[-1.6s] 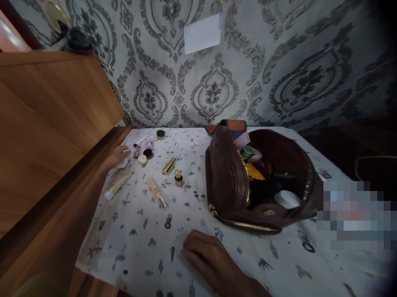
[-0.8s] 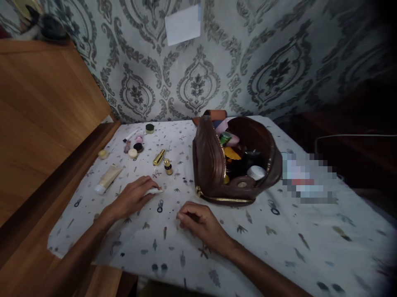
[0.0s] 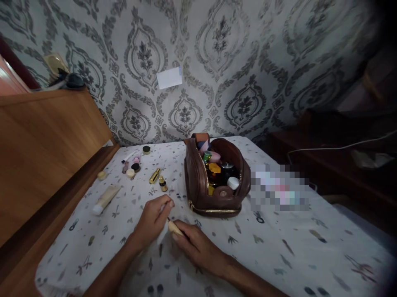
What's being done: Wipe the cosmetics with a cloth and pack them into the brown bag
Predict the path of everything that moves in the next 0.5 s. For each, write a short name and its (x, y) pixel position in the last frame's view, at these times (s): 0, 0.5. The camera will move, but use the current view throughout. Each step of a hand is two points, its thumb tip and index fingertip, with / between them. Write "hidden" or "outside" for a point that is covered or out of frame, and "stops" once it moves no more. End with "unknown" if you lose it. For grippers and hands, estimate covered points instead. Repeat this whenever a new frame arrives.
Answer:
right hand: (171, 232)/(178, 242) (178, 225)/(179, 237)

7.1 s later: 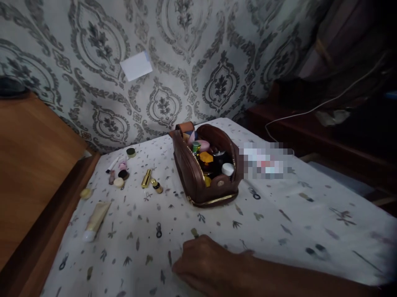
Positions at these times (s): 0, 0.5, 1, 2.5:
white cloth: hidden hidden (137, 189) (161, 240)
wide cream tube with white cap: (96, 220) (96, 220) (96, 220) (163, 219)
right hand: (183, 271)/(186, 282) (162, 264)/(152, 265) (172, 213)/(171, 218) (171, 227)/(160, 221)

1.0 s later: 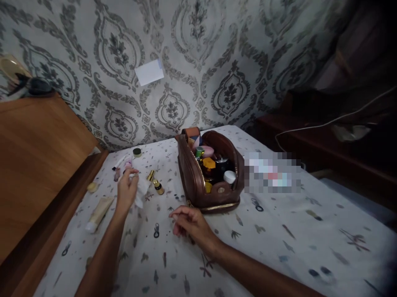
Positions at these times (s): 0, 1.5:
white cloth: (140, 188) (157, 239)
wide cream tube with white cap: (99, 213) (161, 220)
left hand: (137, 173)/(138, 172) (157, 237)/(154, 214)
right hand: (171, 214)/(170, 220) (169, 227)/(158, 221)

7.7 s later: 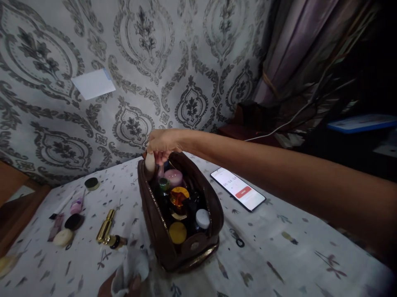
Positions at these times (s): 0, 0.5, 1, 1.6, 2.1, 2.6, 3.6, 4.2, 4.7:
white cloth: hidden hidden (156, 163) (158, 163) (157, 165) (133, 164) (117, 224) stops
wide cream tube with white cap: (150, 163) (153, 144) (158, 142) (162, 142) (155, 152) hidden hidden hidden hidden
right hand: (148, 153)/(147, 161) (158, 128)/(157, 136) (161, 130)/(159, 138) (164, 132)/(164, 139) (153, 149)/(153, 155) (150, 162)/(151, 167) (171, 219)/(174, 216) (170, 217)/(175, 219) (161, 199)/(160, 197)

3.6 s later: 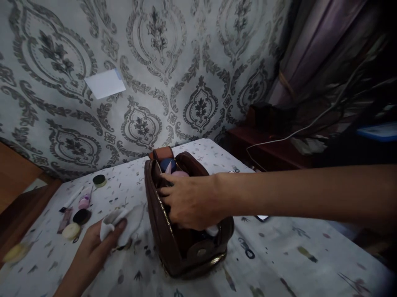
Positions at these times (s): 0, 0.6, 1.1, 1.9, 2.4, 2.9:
left hand: (126, 219)/(115, 237) (124, 221)/(124, 225) (125, 222)/(123, 228) (122, 225)/(125, 220) (123, 228)/(126, 220) (123, 226)/(124, 224)
right hand: (178, 222)/(180, 220) (176, 220)/(181, 222) (167, 200)/(167, 198) (163, 173)/(156, 178) (162, 168)/(154, 163) (152, 170)/(155, 167)

